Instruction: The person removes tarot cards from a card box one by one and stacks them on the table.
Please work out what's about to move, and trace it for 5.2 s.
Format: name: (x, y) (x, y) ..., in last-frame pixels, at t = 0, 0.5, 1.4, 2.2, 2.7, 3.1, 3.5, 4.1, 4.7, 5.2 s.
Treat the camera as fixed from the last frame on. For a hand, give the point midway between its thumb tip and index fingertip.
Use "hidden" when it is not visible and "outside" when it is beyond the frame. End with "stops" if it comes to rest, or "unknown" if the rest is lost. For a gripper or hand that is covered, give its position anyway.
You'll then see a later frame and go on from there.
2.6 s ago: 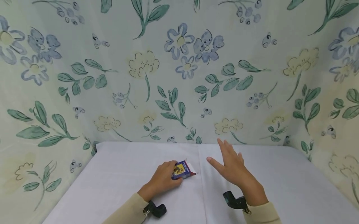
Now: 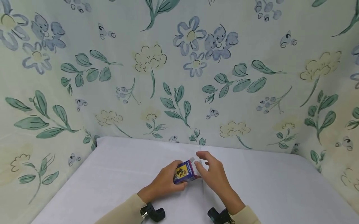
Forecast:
colorful tarot card with red-robed figure: hidden hidden hidden hidden (196, 172) (197, 173) (199, 174) (201, 174) (202, 174) (204, 173)
right hand: (199, 158) (200, 164) (199, 172) (201, 176) (200, 175) (202, 175) (204, 176) (208, 175) (213, 174) (217, 172)

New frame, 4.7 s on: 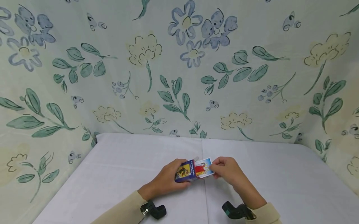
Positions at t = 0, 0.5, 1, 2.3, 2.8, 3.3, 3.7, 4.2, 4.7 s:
colorful tarot card with red-robed figure: (203, 168) (205, 167) (207, 167) (218, 162) (224, 160) (226, 161) (230, 164) (229, 164) (226, 164)
right hand: (213, 168) (218, 166) (221, 165) (233, 158) (238, 152) (236, 149) (239, 150) (241, 153) (239, 156)

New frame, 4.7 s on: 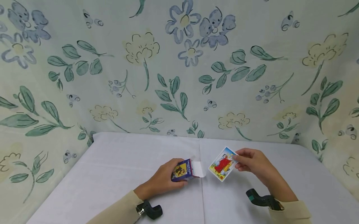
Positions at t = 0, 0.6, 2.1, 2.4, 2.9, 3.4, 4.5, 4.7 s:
colorful tarot card with red-robed figure: (224, 164) (228, 166) (230, 172) (228, 172) (226, 173) stops
right hand: (236, 156) (239, 157) (239, 162) (239, 164) (237, 165) (236, 167) stops

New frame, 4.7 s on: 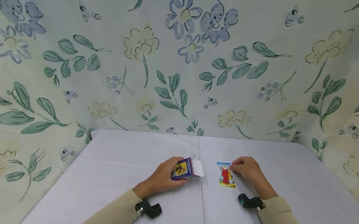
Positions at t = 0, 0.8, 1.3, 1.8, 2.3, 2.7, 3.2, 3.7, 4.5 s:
right hand: (236, 168) (235, 168) (236, 168) (237, 167) (236, 168) (234, 166) (224, 162) (217, 164) (206, 171)

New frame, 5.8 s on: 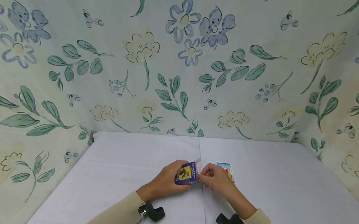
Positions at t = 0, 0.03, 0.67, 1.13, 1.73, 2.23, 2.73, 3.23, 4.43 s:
white tarot card with text and red figure: hidden hidden (199, 172) (201, 172) (205, 171) (206, 168) (210, 164) (216, 160) (222, 148)
right hand: (202, 176) (202, 176) (204, 178) (208, 176) (216, 174) (221, 171) (226, 166) (231, 162) (237, 157)

